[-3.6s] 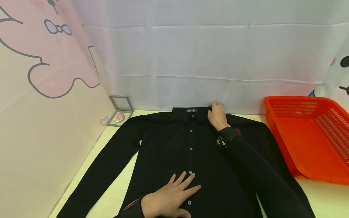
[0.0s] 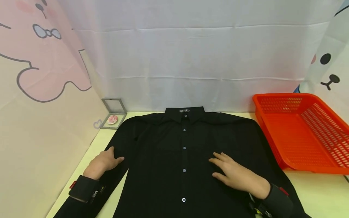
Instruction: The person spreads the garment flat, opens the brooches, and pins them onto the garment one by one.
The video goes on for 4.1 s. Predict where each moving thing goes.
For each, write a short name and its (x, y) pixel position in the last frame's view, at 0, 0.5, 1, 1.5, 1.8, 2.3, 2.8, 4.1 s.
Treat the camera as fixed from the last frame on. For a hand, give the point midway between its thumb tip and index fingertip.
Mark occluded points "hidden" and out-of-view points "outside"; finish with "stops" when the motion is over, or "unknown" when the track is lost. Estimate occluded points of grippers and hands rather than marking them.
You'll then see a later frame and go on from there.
left hand: (117, 151) (127, 131) (161, 146) (178, 160) (175, 160) (148, 140) (121, 120) (116, 117)
right hand: (211, 168) (215, 152) (214, 148) (207, 155) (204, 159) (211, 164) (208, 164) (219, 159)

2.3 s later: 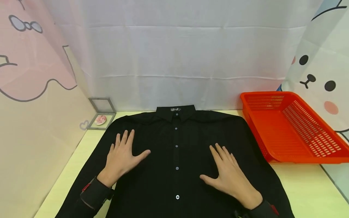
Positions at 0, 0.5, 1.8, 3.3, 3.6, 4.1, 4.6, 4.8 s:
round pink brooch with silver back: (100, 120) (100, 120) (101, 116) (98, 127) (104, 132) (139, 148) (173, 156) (182, 159)
left hand: (140, 140) (111, 120) (105, 117) (96, 129) (103, 133) (137, 149) (172, 157) (181, 160)
right hand: (204, 161) (201, 161) (212, 156) (209, 161) (209, 159) (208, 164) (203, 163) (201, 163)

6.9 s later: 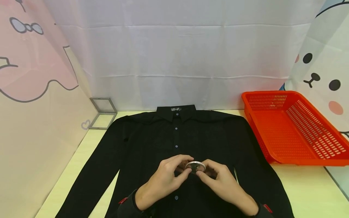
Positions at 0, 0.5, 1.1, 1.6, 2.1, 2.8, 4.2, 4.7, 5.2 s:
round pink brooch with silver back: (195, 167) (194, 165) (192, 173) (192, 169) (196, 169) (190, 171) (182, 162) (191, 159) (186, 165)
left hand: (192, 165) (192, 165) (195, 172) (190, 165) (193, 166) (188, 167) (180, 158) (185, 156) (190, 163)
right hand: (196, 173) (197, 170) (195, 176) (195, 173) (198, 175) (198, 173) (188, 165) (187, 164) (190, 162)

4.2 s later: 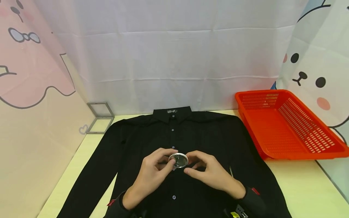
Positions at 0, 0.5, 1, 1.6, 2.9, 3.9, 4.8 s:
round pink brooch with silver back: (178, 160) (186, 157) (182, 163) (182, 167) (179, 168) (180, 165) (181, 158)
left hand: (176, 157) (181, 154) (186, 162) (184, 163) (181, 166) (180, 162) (181, 155)
right hand: (184, 164) (183, 162) (186, 160) (183, 165) (192, 157) (186, 166) (185, 156)

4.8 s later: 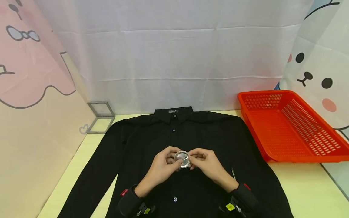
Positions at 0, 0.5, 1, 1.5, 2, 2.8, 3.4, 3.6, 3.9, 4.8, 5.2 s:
round pink brooch with silver back: (183, 159) (181, 158) (181, 158) (180, 158) (181, 161) (170, 161) (149, 157) (144, 156) (138, 150) (135, 139) (133, 138)
left hand: (182, 157) (181, 155) (181, 155) (181, 156) (181, 157) (171, 159) (150, 156) (145, 154) (138, 148) (134, 137) (133, 137)
right hand: (187, 157) (186, 157) (185, 157) (184, 157) (185, 159) (195, 162) (203, 162) (204, 161) (204, 160) (203, 154) (192, 149)

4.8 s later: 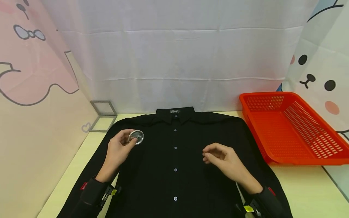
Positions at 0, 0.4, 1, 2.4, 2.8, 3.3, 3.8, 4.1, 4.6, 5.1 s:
round pink brooch with silver back: (136, 137) (135, 137) (138, 136) (145, 137) (144, 138) (143, 141) (145, 142) stops
left hand: (135, 136) (134, 136) (138, 134) (143, 134) (143, 135) (143, 138) (145, 140) (145, 140) (147, 139) (146, 138)
right hand: (204, 154) (193, 149) (174, 136) (159, 134) (156, 137) (154, 141) stops

